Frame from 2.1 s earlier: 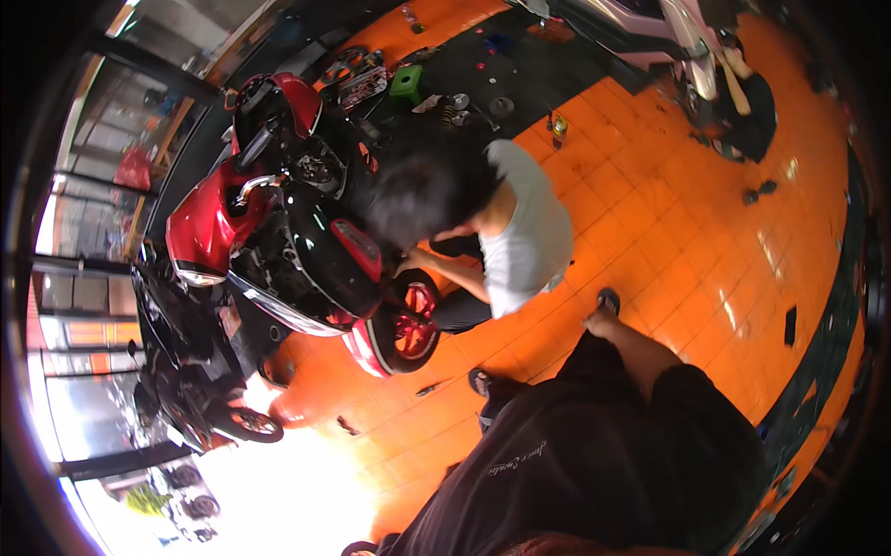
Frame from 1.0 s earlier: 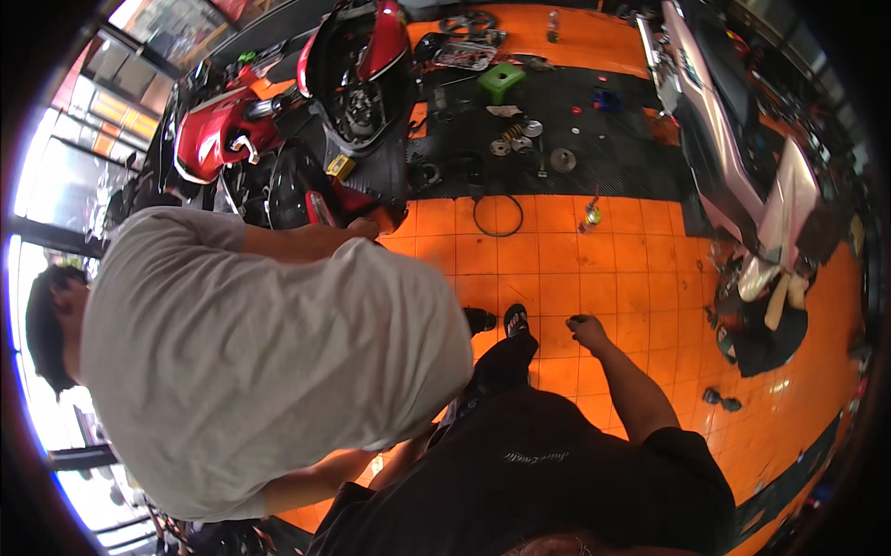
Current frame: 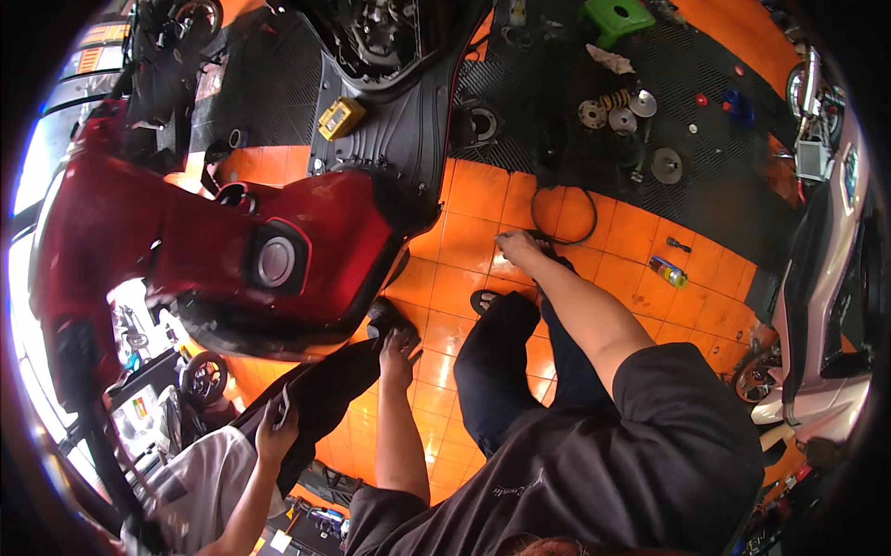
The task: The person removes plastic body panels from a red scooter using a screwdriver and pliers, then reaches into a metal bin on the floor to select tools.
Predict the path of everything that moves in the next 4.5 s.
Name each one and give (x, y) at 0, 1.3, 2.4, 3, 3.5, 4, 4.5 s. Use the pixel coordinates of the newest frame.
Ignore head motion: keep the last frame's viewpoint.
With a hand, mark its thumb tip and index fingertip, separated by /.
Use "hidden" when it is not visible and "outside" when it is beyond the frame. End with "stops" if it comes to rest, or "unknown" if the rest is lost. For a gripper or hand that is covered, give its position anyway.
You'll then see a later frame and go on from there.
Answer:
glossy black scooter side panel: (258, 338) (313, 347) (255, 337) (257, 343) (239, 335) (235, 348) (261, 350)
left hand: (399, 338)/(399, 329) (393, 271)/(379, 272) (304, 312)/(237, 360) (302, 319)/(243, 347) (205, 329)/(171, 321) (153, 302)/(143, 287) (170, 255)/(164, 258)
right hand: (492, 238)/(497, 242) (433, 186)/(433, 191) (302, 296)/(272, 276) (309, 314)/(270, 286) (234, 292)/(188, 258) (237, 313)/(187, 272) (229, 332)/(202, 269)

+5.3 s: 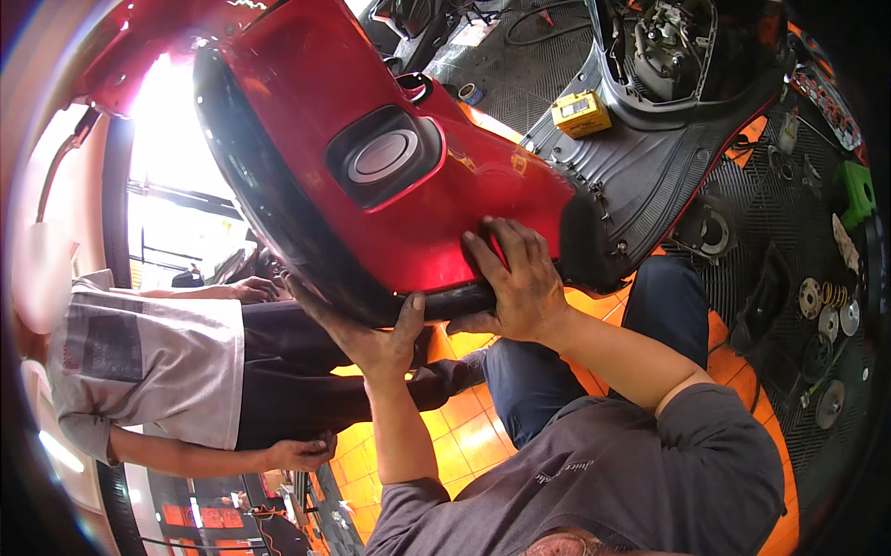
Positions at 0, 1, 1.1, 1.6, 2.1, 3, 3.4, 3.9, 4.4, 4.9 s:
glossy black scooter side panel: (341, 285) (364, 270) (368, 276) (375, 269) (363, 286) (384, 300) (384, 300) (388, 306) (394, 301) (400, 299)
left hand: (422, 298)/(294, 277) (475, 302)/(474, 285) (473, 304)/(469, 285) (487, 308)/(482, 290) (519, 294)/(496, 266) (546, 292)/(531, 281) (543, 289)/(531, 279) (538, 302)/(513, 279) (566, 283)/(520, 268) (550, 285)/(519, 272)
right hand: (453, 329)/(474, 238) (418, 257)/(426, 172) (401, 319)/(394, 234) (380, 391)/(333, 393) (574, 251)/(589, 217) (577, 312)/(593, 288) (581, 299)/(585, 291) (581, 294)/(587, 293) (578, 298)/(587, 297) (571, 296)/(572, 276)

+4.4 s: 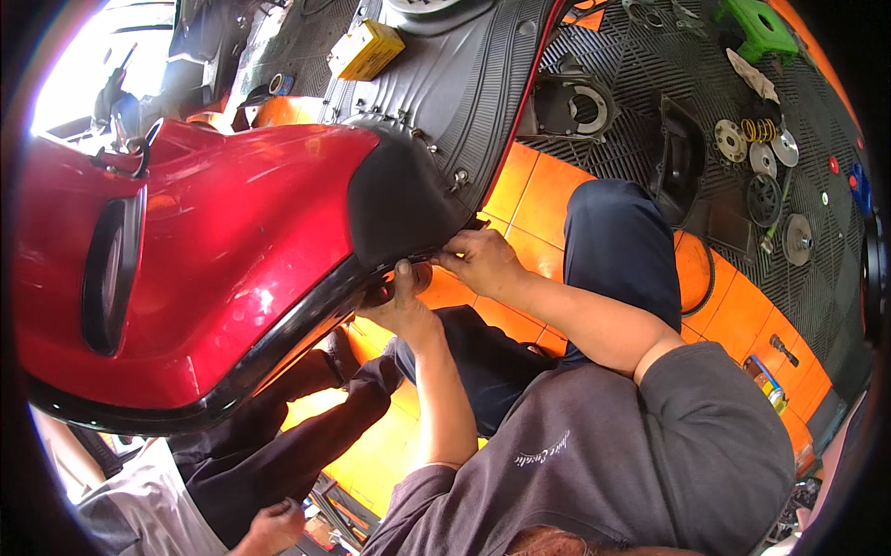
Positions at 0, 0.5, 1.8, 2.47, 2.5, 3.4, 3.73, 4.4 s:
screwdriver with blue-black handle: hidden hidden hidden hidden hidden (342, 317) (356, 318) (405, 320)
left hand: (406, 261)/(351, 267) (391, 270)/(354, 270) (422, 264)/(387, 256) (460, 315)/(444, 299) (458, 321)/(443, 307) (362, 315)/(354, 316) (381, 316)/(383, 319) (417, 323)/(417, 317)
right hand: (436, 263)/(448, 255) (418, 274)/(407, 250) (461, 230)/(470, 214) (614, 261)/(628, 251) (616, 258)/(630, 249) (633, 313)/(633, 294) (645, 301)/(644, 288) (627, 231)/(632, 215)

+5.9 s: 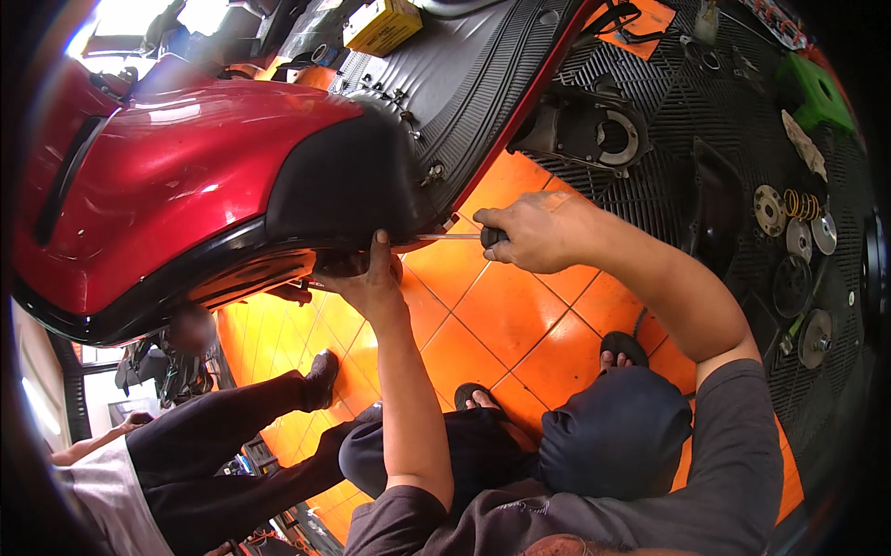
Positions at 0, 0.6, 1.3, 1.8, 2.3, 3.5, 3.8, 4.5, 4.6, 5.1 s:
glossy black scooter side panel: (195, 278) (202, 276) (204, 280) (201, 277) (220, 277) (205, 277) (204, 270) (203, 280) (196, 282) (188, 279)
screwdriver with blue-black handle: (482, 238) (471, 271) (500, 257) (565, 277) (558, 283) stops
left hand: (384, 232)/(324, 239) (384, 237)/(332, 241) (385, 238)/(315, 242) (391, 231)/(332, 240) (400, 232)/(339, 244) (393, 247)/(335, 240) (394, 246)/(333, 241) (394, 236)/(339, 239) (389, 236)/(338, 240) (388, 254)/(330, 245)
right hand: (497, 250)/(494, 225) (473, 289)/(482, 279) (516, 269)/(516, 253) (561, 282)/(566, 267) (466, 212)/(449, 213) (423, 244)/(484, 197) (415, 246)/(441, 206) (421, 234)/(475, 185) (410, 230)/(454, 179) (346, 258)/(351, 213)

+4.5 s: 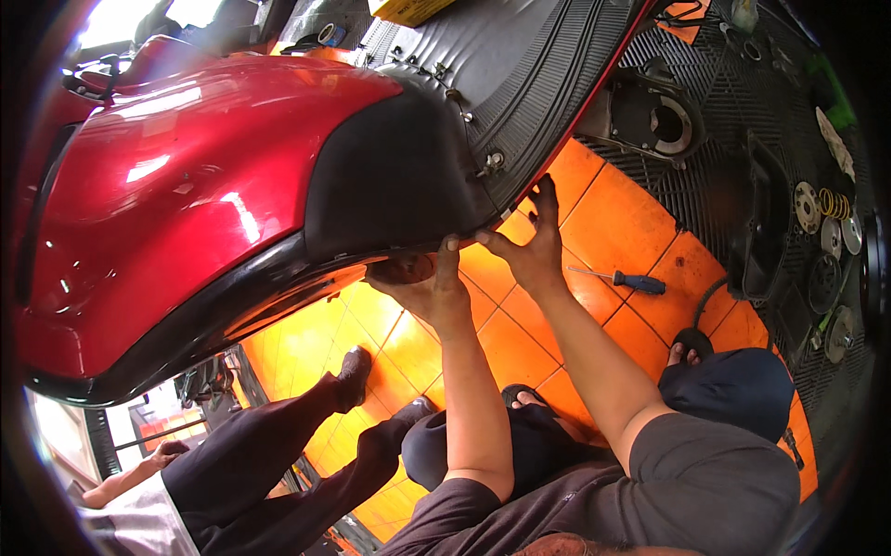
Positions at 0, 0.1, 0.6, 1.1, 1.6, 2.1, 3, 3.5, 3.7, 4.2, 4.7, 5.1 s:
glossy black scooter side panel: (223, 309) (214, 313) (206, 316) (200, 324) (199, 337) (203, 320) (212, 324) (209, 322) (204, 325) stops
screwdriver with blue-black handle: (618, 278) (618, 278) (618, 278) (618, 278) (618, 278) (601, 283) (480, 268) (469, 303) (470, 301) (516, 245) (491, 288) (444, 336)
left hand: (455, 238)/(385, 244) (450, 240)/(382, 244) (455, 265)/(373, 250) (448, 256)/(380, 252) (448, 252)/(372, 248) (451, 241)/(378, 234) (454, 250)/(378, 239) (410, 258)/(352, 261) (368, 266)/(321, 271) (325, 283)/(294, 253) (331, 283)/(295, 261) (322, 275)/(310, 265)
right hand: (481, 234)/(538, 176) (474, 232)/(526, 173) (404, 272)/(406, 217) (403, 270)/(400, 191) (544, 237)/(564, 233) (606, 289)/(606, 278) (525, 290)/(525, 270) (505, 325)/(520, 322) (505, 323)/(517, 310) (554, 263)/(546, 244) (512, 325)/(513, 310) (444, 358)/(457, 338)

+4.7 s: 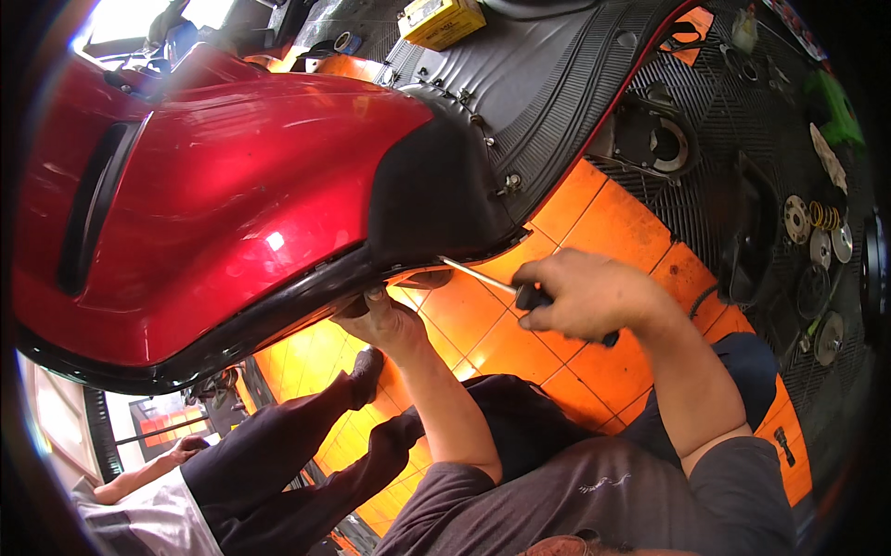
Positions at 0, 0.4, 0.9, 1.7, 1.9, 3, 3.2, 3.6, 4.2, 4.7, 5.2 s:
glossy black scooter side panel: (251, 327) (251, 320) (252, 322) (234, 322) (230, 327) (263, 291) (271, 285) (275, 269) (269, 292) (259, 300) (266, 270)
screwdriver with blue-black handle: (518, 292) (478, 330) (568, 329) (617, 304) stops
left hand: (379, 285)/(341, 265) (371, 278)/(353, 268) (372, 273)/(349, 274) (360, 278)/(339, 264) (347, 288)/(336, 260) (402, 265)/(373, 244) (402, 263)/(374, 245) (447, 260)/(398, 239) (486, 254)/(421, 234) (490, 246)/(420, 238) (493, 236)/(416, 234)
right hand: (531, 322)/(530, 310) (471, 350)/(481, 333) (573, 339)/(574, 334) (432, 261)/(441, 210) (421, 273)/(425, 197) (526, 222)/(519, 216) (523, 222)/(521, 221) (526, 215)/(529, 208) (524, 219)/(523, 203) (513, 226)/(514, 216) (560, 222)/(583, 195)

